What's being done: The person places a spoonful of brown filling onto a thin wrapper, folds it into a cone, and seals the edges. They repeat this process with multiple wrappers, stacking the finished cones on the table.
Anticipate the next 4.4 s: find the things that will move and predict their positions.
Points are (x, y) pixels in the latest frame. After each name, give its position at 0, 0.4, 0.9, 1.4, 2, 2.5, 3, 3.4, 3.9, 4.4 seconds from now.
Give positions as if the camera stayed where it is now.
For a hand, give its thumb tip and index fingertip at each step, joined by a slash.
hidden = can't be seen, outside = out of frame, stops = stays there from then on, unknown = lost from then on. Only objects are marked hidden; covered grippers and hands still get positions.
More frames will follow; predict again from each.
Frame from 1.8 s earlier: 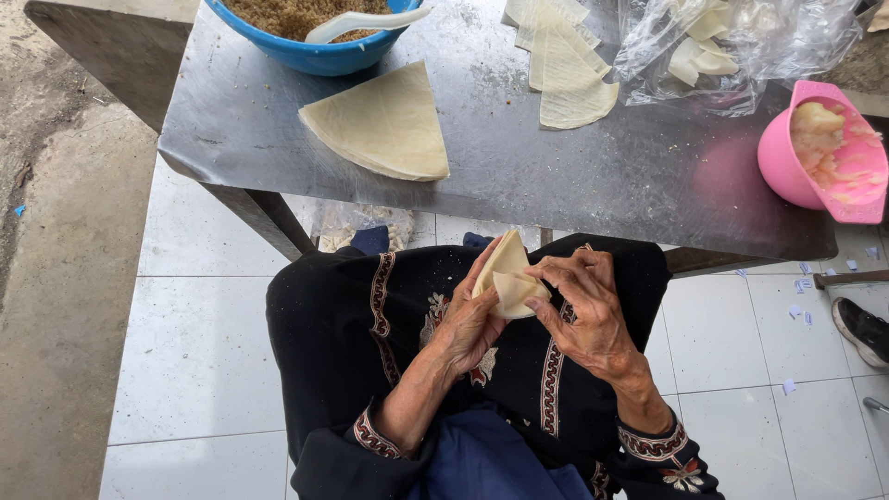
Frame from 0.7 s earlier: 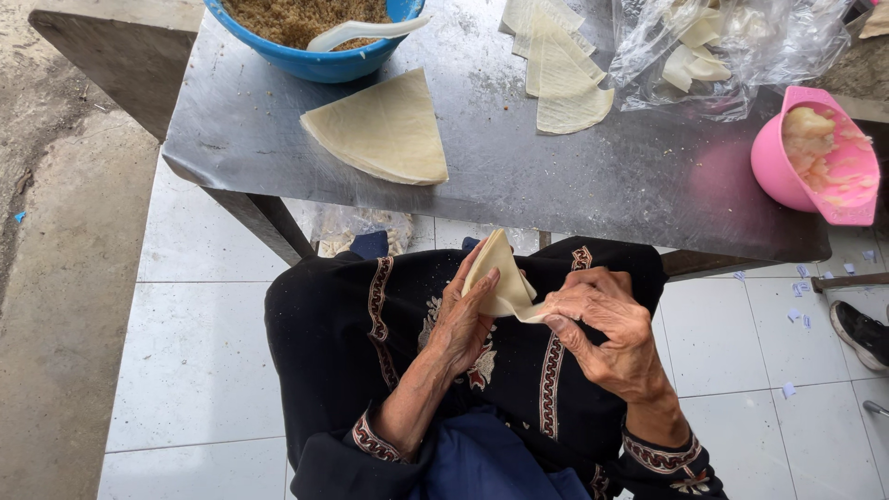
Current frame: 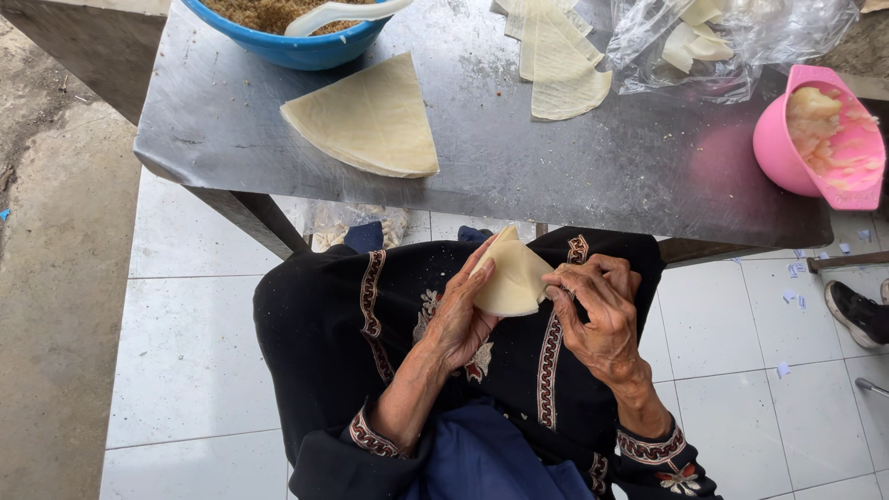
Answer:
thin triangular wrapper: (522, 275) (534, 265) (568, 298) outside (574, 90) (584, 99) stops
thin triangular wrapper: hidden hidden hidden hidden hidden hidden (495, 279) (573, 259) (589, 101) (601, 142)
left hand: (489, 260)/(502, 237) (493, 264)/(505, 236) (489, 261)/(498, 235) (489, 258)/(497, 231) (489, 255)/(493, 227) (462, 251)/(490, 221) (464, 254)/(494, 227) (491, 261)/(505, 231) (492, 258)/(503, 225) (486, 256)/(502, 223)
right hand: (543, 287)/(551, 271) (523, 297)/(536, 273) (582, 295)/(572, 280) (634, 11)/(638, 12) (591, 129)/(583, 109) (511, 320)/(507, 297) (512, 292)/(514, 284) (607, 254)/(602, 244) (614, 128)/(618, 109) (622, 185)/(632, 149)

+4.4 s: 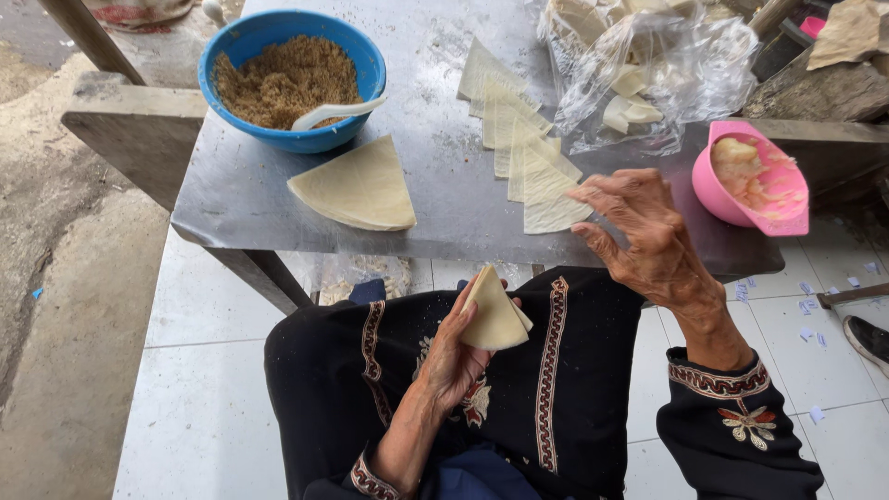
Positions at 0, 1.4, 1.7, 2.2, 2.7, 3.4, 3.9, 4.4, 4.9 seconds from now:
small stack of triangular wrappers: (490, 314) (491, 314) (499, 316) (496, 312) (496, 312) (483, 320) (499, 331) (376, 150) (369, 188)
thin triangular wrapper: hidden (533, 329) (609, 158) (561, 202) (567, 219) (577, 232) stops
white plastic spoon: (335, 111) (335, 111) (335, 111) (335, 111) (335, 111) (335, 111) (335, 111) (310, 93) (252, 77)
left hand: (472, 300)/(488, 271) (481, 309)/(492, 277) (479, 304)/(496, 274) (480, 304)/(491, 273) (481, 303)/(492, 270) (433, 311)/(479, 287) (439, 306)/(479, 283) (433, 307)/(457, 275) (433, 316)/(437, 274)
right hand: (579, 232)/(582, 203) (561, 323)/(555, 314) (643, 149)/(646, 145) (593, 232)/(588, 216) (590, 252)/(589, 226) (495, 367)/(489, 332) (517, 335)/(507, 319) (385, 188)/(368, 161) (377, 242)/(358, 189)

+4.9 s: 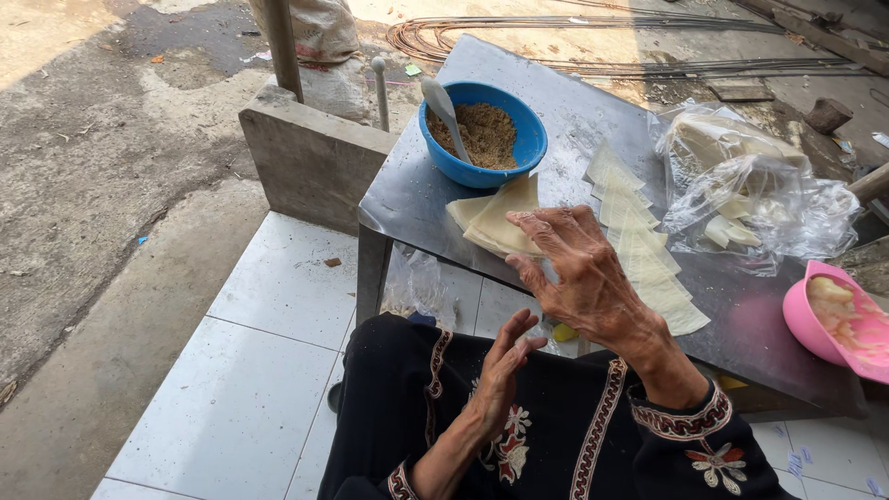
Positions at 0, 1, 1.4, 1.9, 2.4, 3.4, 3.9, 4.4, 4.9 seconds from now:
white plastic spoon: (444, 114) (465, 70) (475, 151) (481, 130) stops
pink bowl of paste: (840, 319) (840, 319) (840, 319) (840, 319) (847, 318) (868, 321) (849, 319) stops
left hand: (525, 341)/(524, 310) (479, 205)/(455, 146) (469, 175)/(430, 125) (603, 261)/(581, 206) (652, 328)/(644, 248) (670, 336)/(652, 256) (669, 357)/(661, 270) (664, 355)/(651, 272) (668, 352)/(653, 270)
right hand: (513, 262)/(514, 216) (483, 82)/(493, 95) (482, 121)/(510, 117) (828, 373)/(850, 342) (829, 394)/(845, 365) (821, 385)/(848, 345) (697, 296)/(679, 241) (689, 284)/(656, 244) (677, 257)/(653, 215)

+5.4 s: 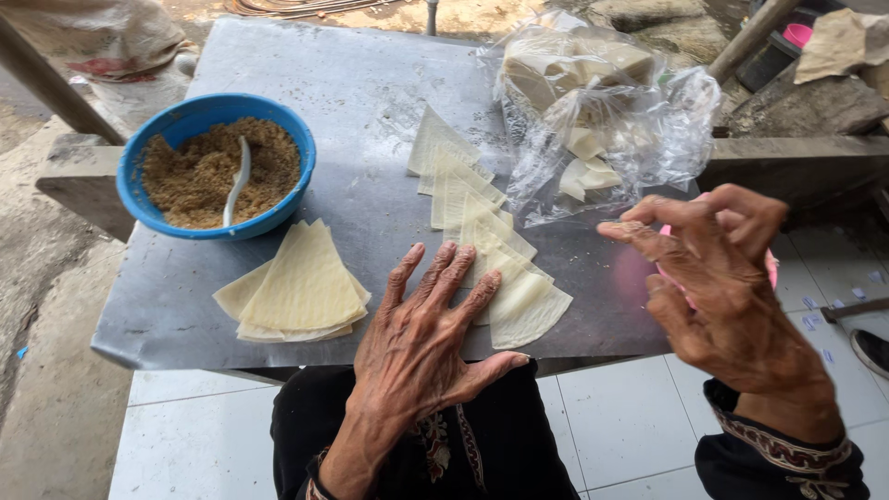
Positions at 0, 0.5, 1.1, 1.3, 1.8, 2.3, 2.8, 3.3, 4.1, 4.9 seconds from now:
pink bowl of paste: (715, 264) (699, 256) (708, 256) (705, 253) (715, 254) (715, 254) (715, 254) (715, 254) (715, 254) (697, 250)
left hand: (527, 368)/(493, 277) (516, 360)/(493, 273) (517, 360)/(495, 271) (516, 356)/(496, 272) (510, 348)/(485, 269) (506, 306)/(455, 224) (505, 306)/(458, 227) (501, 306)/(455, 229) (500, 305)/(456, 230) (488, 298)/(455, 228)
right hand: (655, 274)/(617, 238) (711, 345)/(704, 295) (705, 337)/(704, 298) (710, 331)/(719, 295) (605, 317)/(589, 272) (505, 241)/(467, 203) (491, 219)/(449, 179) (527, 229)/(479, 206) (490, 162)/(451, 132) (740, 309)/(695, 288)

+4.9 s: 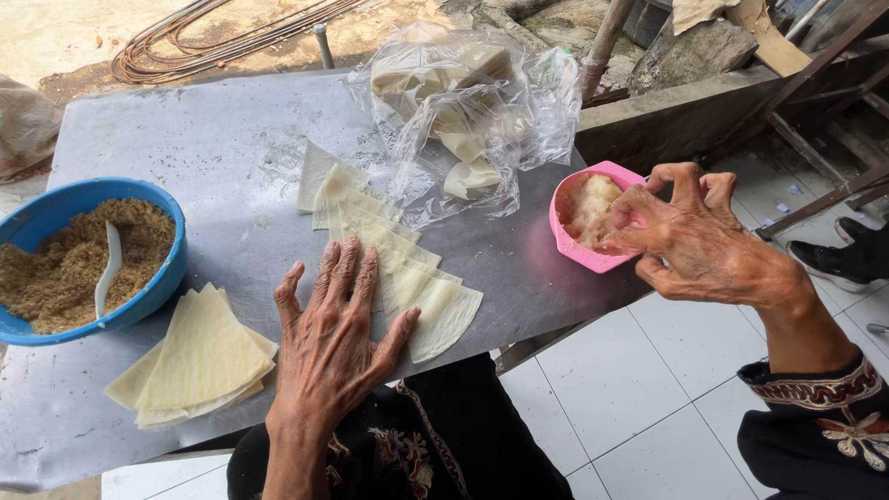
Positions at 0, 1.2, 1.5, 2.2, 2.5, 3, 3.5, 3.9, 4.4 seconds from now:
pink bowl of paste: (600, 217) (600, 229) (600, 237) stops
left hand: (411, 315)/(364, 254) (385, 296)/(364, 240) (387, 309)/(368, 248) (329, 247)/(317, 221) (332, 256)/(328, 232) (335, 257)/(333, 223) (340, 245)/(330, 213) (348, 245)/(327, 203) (347, 242)/(330, 205)
right hand: (648, 263)/(606, 253) (636, 284)/(607, 267) (632, 290)/(624, 259) (347, 151)/(321, 120) (326, 163)/(325, 125) (333, 153)/(322, 122) (367, 186)/(329, 166) (359, 157)/(318, 137) (360, 165)/(312, 148)

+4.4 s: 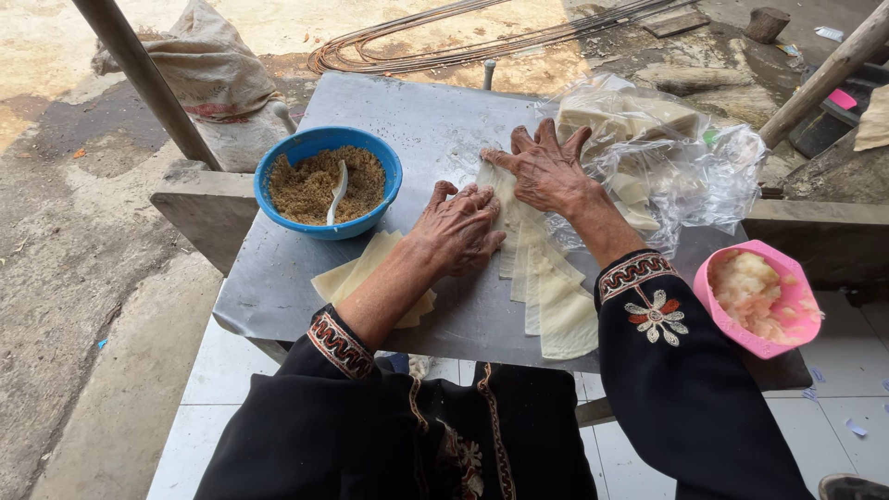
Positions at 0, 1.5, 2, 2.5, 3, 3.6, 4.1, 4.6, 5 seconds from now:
left hand: (499, 235)/(491, 201) (497, 240)/(488, 207) (497, 240)/(491, 204) (498, 238)/(492, 202) (500, 239)/(492, 203) (496, 247)/(489, 186) (498, 243)/(494, 171) (530, 318)/(534, 241) (546, 396)/(543, 328)
right hand: (523, 177)/(487, 151) (559, 207)/(507, 196) (536, 171)/(499, 150) (558, 190)/(508, 176) (546, 202)/(504, 196) (551, 141)/(518, 108) (588, 239)/(542, 193) (611, 232)/(617, 183) (626, 305)/(579, 272)

